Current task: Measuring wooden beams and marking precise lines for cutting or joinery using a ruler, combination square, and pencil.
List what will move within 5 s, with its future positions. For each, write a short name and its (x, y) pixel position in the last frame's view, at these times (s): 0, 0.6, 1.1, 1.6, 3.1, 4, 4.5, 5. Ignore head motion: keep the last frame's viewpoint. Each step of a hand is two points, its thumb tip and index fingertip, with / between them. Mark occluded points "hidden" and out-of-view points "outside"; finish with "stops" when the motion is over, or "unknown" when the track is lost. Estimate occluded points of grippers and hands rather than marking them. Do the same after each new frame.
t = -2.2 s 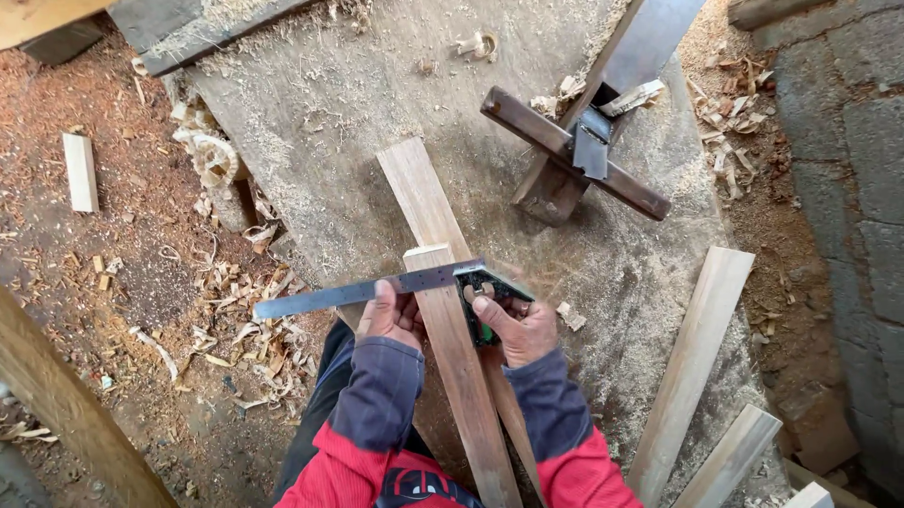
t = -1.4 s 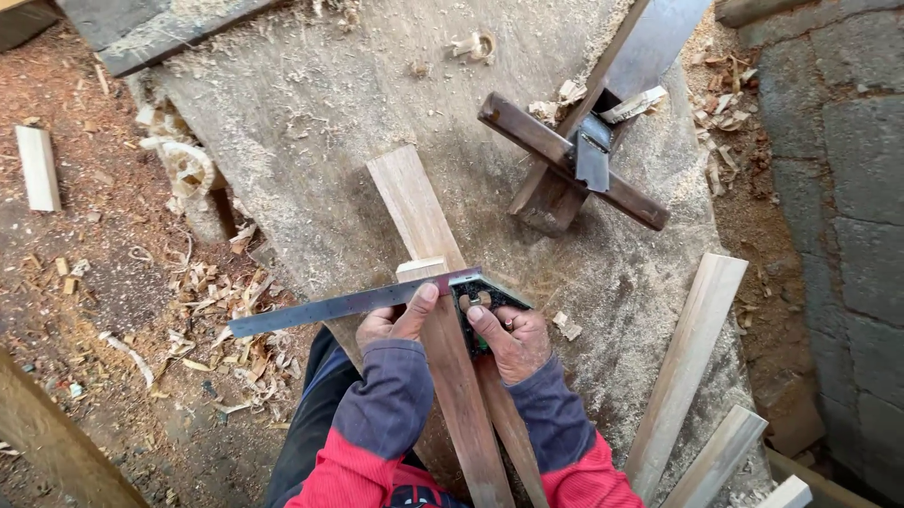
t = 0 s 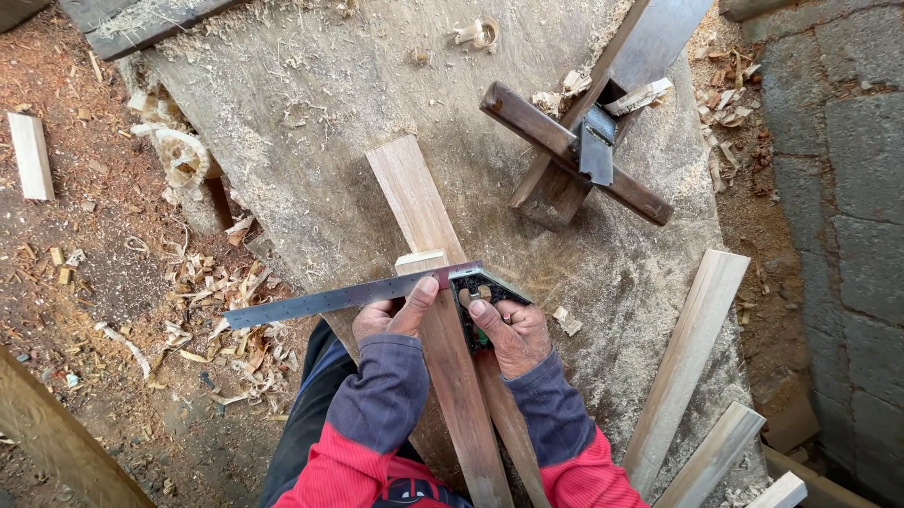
combination square: (403, 286) (393, 289) (373, 294) (364, 294) (418, 288) stops
shorter wooden beam: (458, 381) (456, 385) (452, 403) (444, 406) (467, 375) stops
right hand: (476, 307)/(476, 330) (487, 325)/(485, 330) (410, 285)/(412, 272) (419, 288)/(431, 278) (490, 287)/(486, 281) stops

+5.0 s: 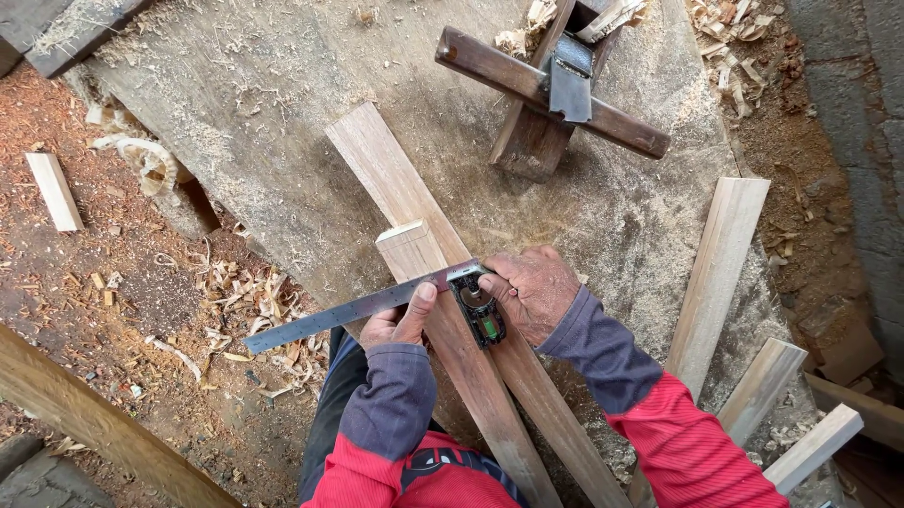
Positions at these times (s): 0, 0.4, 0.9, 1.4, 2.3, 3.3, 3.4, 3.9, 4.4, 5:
combination square: (404, 292) (403, 292) (405, 291) (401, 292) (390, 293) (452, 307) (502, 322) (609, 465) outside outside
shorter wooden beam: (472, 370) (472, 368) (473, 367) (470, 367) (476, 374) (454, 420) (453, 413) (442, 435) (444, 450) (306, 484)
left hand: (426, 290)/(426, 286) (427, 290)/(426, 285) (426, 289)/(428, 283) (422, 289)/(425, 284) (428, 285)/(429, 278) (444, 334)/(374, 302) (438, 332)/(358, 304) (400, 369)/(362, 330) (394, 374)/(365, 347) (400, 490)/(357, 439)
right hand: (483, 283)/(479, 271) (484, 283)/(479, 268) (483, 282)/(479, 270) (478, 285)/(478, 271) (404, 314)/(400, 297) (549, 332)/(543, 325) (620, 390)/(598, 372) outside outside outside

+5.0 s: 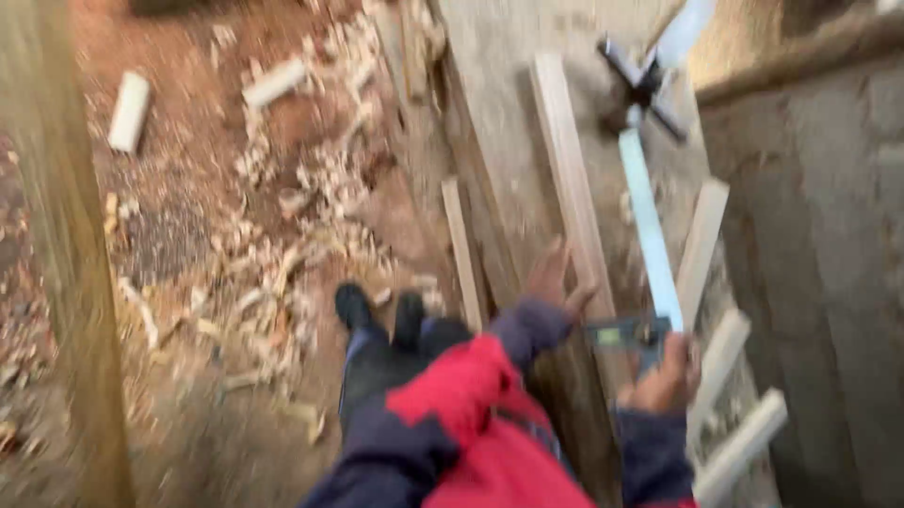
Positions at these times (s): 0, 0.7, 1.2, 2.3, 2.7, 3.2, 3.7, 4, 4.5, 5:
combination square: (658, 275) (669, 345) (737, 333) (795, 291) (800, 289) (649, 245) (541, 187) (533, 177) (527, 174) (528, 171)
yellow pencil: hidden hidden hidden hidden hidden hidden hidden (573, 151) (551, 146) (558, 151)
shorter wooden beam: (469, 289) (466, 306) (501, 343) (579, 277) (551, 293) (554, 264) stops
longer wooden beam: (582, 240) (582, 240) (582, 240) (565, 249) (541, 271) (531, 248) stops
left hand: (587, 283)/(563, 237) (481, 281)/(449, 273) (509, 286)/(478, 280) (602, 304)/(608, 296) (586, 333)/(587, 330) (629, 321)/(639, 242) (517, 226)/(510, 227) (522, 195)/(523, 201) (523, 190)/(523, 201) (525, 183)/(522, 203)
right hand: (678, 352)/(675, 353) (696, 423)/(680, 422) (756, 415)/(734, 416) (818, 352)/(795, 358) (820, 351)/(797, 356) (648, 274)/(647, 279) (577, 151)/(584, 154) (551, 150)/(559, 144) (533, 147)/(538, 144) (540, 167)/(540, 150)

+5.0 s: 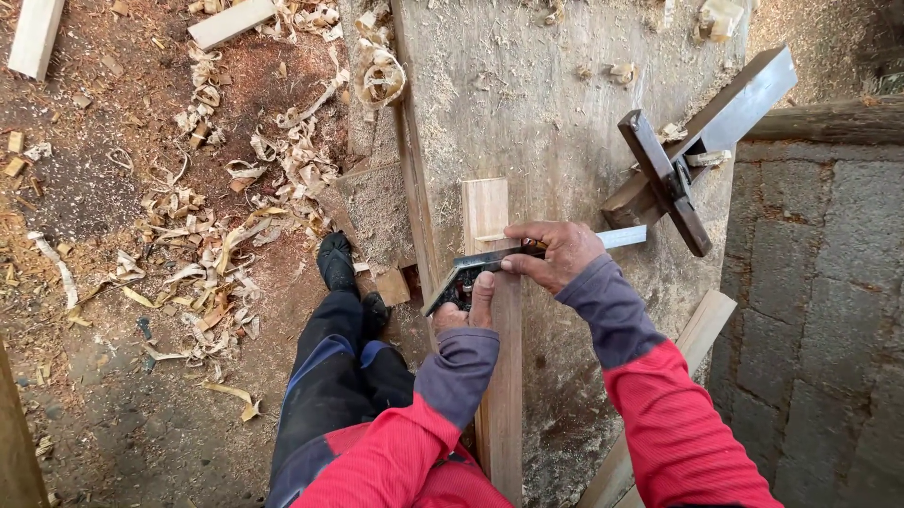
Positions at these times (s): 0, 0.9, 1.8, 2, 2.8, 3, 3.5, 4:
yellow pencil: (534, 244) (542, 251) (540, 251) (540, 251) (542, 249) (542, 248) (539, 259) (568, 244)
left hand: (490, 278)/(484, 287) (491, 283)/(486, 281) (491, 284)/(486, 280) (491, 284)/(487, 280) (494, 287)/(489, 306) (493, 283)/(487, 296) (493, 280)/(486, 276) (489, 279)/(485, 295)
right hand: (510, 265)/(512, 234) (513, 271)/(515, 238) (514, 270)/(516, 238) (514, 270)/(517, 239) (535, 238)/(539, 217) (597, 219)/(540, 227) (520, 259)/(517, 255) (554, 246)/(548, 237)

